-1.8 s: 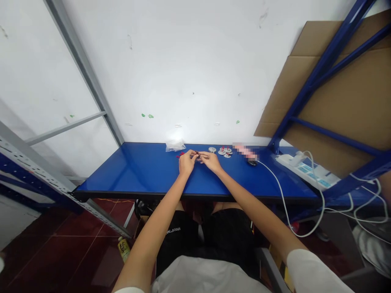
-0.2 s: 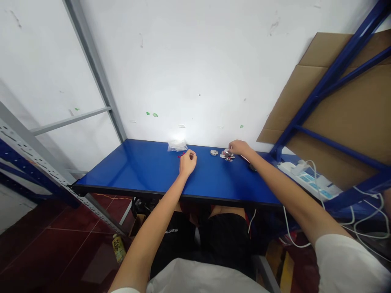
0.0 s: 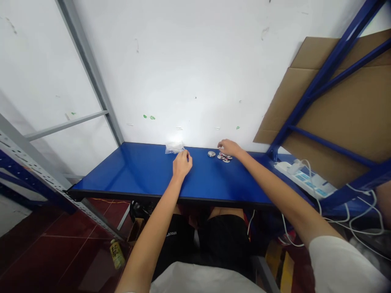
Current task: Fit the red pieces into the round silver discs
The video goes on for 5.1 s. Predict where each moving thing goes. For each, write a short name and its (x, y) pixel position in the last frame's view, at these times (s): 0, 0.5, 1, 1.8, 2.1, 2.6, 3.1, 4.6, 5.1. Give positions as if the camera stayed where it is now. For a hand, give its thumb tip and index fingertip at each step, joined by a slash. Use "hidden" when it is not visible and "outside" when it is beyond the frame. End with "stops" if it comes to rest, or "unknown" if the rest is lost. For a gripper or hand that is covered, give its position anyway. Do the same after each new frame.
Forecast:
round silver disc: (211, 154) (211, 153) (211, 151) (200, 159) (199, 160) (199, 160) (200, 161) (199, 160) (216, 147)
small red piece: hidden hidden (182, 158) (196, 159) (195, 157) (196, 158) (198, 158) (197, 159) (216, 148)
left hand: (189, 156)/(190, 155) (187, 164)/(189, 162) (189, 163)/(191, 164) (196, 160)/(197, 160) (195, 159)/(196, 159) (195, 159)/(197, 159) (197, 160)/(198, 160) (194, 161)/(197, 156) (188, 158)/(190, 156)
right hand: (221, 149)/(219, 148) (212, 156)/(210, 156) (213, 150)/(210, 150) (198, 158)/(198, 156) (197, 161)/(195, 157) (198, 159)/(195, 157) (199, 158)/(199, 159) (200, 159)/(198, 160) (218, 147)/(217, 147)

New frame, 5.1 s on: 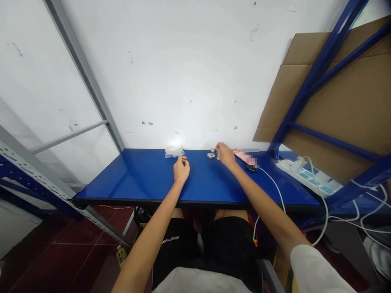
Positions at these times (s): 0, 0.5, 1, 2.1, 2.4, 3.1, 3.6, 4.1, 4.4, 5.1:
round silver disc: (213, 149) (225, 145) hidden hidden hidden hidden hidden hidden hidden hidden
round silver disc: (211, 155) (211, 155) (211, 155) (218, 148) (217, 148) (217, 148) (210, 153) (209, 154) (207, 156) (205, 156)
small red piece: (214, 149) (225, 145) hidden hidden hidden hidden hidden hidden hidden hidden
small red piece: hidden hidden hidden (181, 166) (181, 166) (182, 162) (195, 153) (197, 158) stops
left hand: (186, 161)/(188, 159) (183, 161)/(186, 159) (178, 161)/(181, 160) (182, 169)/(184, 169) (183, 169)/(182, 170) (184, 165)/(184, 165) (197, 155)/(195, 156) (200, 156)/(198, 160) (200, 157)/(198, 159) (196, 157)/(197, 158)
right hand: (216, 148)/(215, 148) (224, 146)/(223, 145) (212, 154)/(209, 152) (217, 146)/(215, 144) (216, 146)/(216, 145) (213, 150)/(216, 148) (206, 154)/(208, 152) (205, 155)/(207, 154) (203, 156)/(206, 155) (201, 156)/(200, 155)

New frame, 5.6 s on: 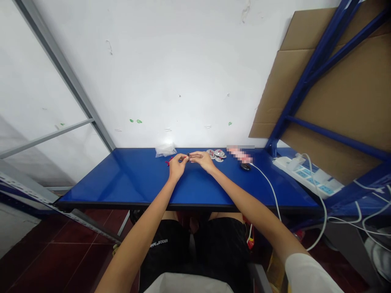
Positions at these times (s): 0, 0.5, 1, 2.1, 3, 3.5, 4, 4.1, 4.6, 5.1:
round silver disc: (191, 157) (188, 158) (189, 158) (188, 160) (199, 151) (213, 149) hidden hidden hidden hidden
small red piece: (188, 156) (185, 157) (187, 157) (188, 159) (201, 150) hidden hidden hidden hidden hidden
left hand: (188, 157)/(188, 158) (188, 158)/(187, 159) (188, 158)/(188, 160) (188, 159)/(187, 159) (188, 163)/(190, 164) (188, 163)/(191, 165) (184, 159)/(185, 160) (184, 160)/(186, 161) (184, 161)/(186, 162) (176, 155)/(178, 156)
right hand: (189, 160)/(189, 155) (188, 158)/(186, 158) (189, 158)/(187, 158) (192, 159)/(189, 161) (203, 149)/(201, 149) (213, 147)/(211, 147) (206, 154)/(204, 151) (204, 157)/(202, 151) (200, 157)/(200, 153) (199, 160)/(197, 155)

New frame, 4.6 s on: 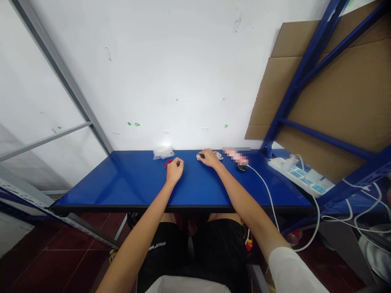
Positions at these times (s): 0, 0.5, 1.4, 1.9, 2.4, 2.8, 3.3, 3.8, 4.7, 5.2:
round silver disc: (199, 156) (196, 159) (198, 150) (195, 152) (187, 159) (183, 161) stops
small red piece: hidden hidden (168, 163) (164, 158) (180, 162) stops
left hand: (181, 162)/(184, 164) (173, 157)/(176, 158) (168, 164)/(170, 165) (166, 159)/(167, 159) (180, 163)/(181, 163) (179, 162)/(181, 161) (179, 164)/(180, 164) (179, 164)/(180, 166) (181, 163)/(181, 166) (180, 161)/(180, 161)
right hand: (198, 159)/(198, 155) (196, 162)/(194, 157) (200, 150)/(197, 150) (195, 153)/(194, 153) (187, 156)/(186, 158) (180, 161)/(178, 160) (183, 166)/(175, 160) (184, 165)/(176, 161) (181, 164)/(180, 164) (184, 162)/(182, 163)

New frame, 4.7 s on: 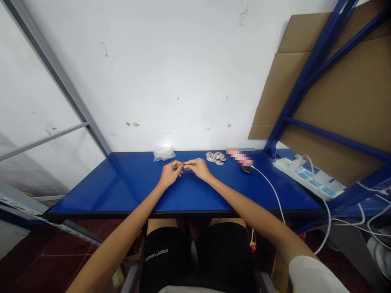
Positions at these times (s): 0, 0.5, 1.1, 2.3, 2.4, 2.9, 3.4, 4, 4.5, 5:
round silver disc: hidden hidden hidden (198, 161) (198, 161) (199, 161) (202, 150) (200, 153) (200, 154) (195, 156)
left hand: (183, 166)/(183, 168) (183, 164)/(182, 163) (183, 165)/(186, 160) (175, 166)/(176, 163) (175, 166)/(176, 164) (172, 166)/(175, 167) (171, 164)/(174, 162) (172, 166)/(174, 169) (173, 173)/(176, 173) (175, 168)/(176, 170)
right hand: (183, 166)/(182, 166) (187, 164)/(184, 165) (193, 158)/(191, 159) (200, 165)/(196, 161) (201, 164)/(197, 161) (200, 161)/(198, 160) (205, 152)/(202, 149) (201, 155)/(198, 153) (201, 155)/(198, 153) (197, 156)/(194, 155)

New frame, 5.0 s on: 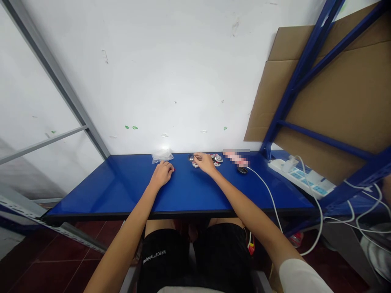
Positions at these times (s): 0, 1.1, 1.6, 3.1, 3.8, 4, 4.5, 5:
round silver disc: (193, 158) (184, 167) (183, 167) (180, 165) (212, 154) (214, 157) hidden hidden
small red piece: (172, 169) (180, 164) (180, 165) (182, 165) (213, 153) (215, 156) hidden hidden
left hand: (173, 169)/(174, 172) (179, 167)/(179, 168) (179, 167)/(179, 168) (181, 168)/(182, 162) (177, 166)/(177, 159) (171, 165)/(172, 161) (167, 169)/(170, 167) (169, 168)/(171, 170)
right hand: (195, 158)/(192, 157) (180, 168)/(178, 164) (182, 169)/(177, 165) (185, 166)/(183, 167) (213, 150)/(212, 151) (216, 153)/(215, 155) (201, 158)/(199, 158) (198, 167)/(194, 164)

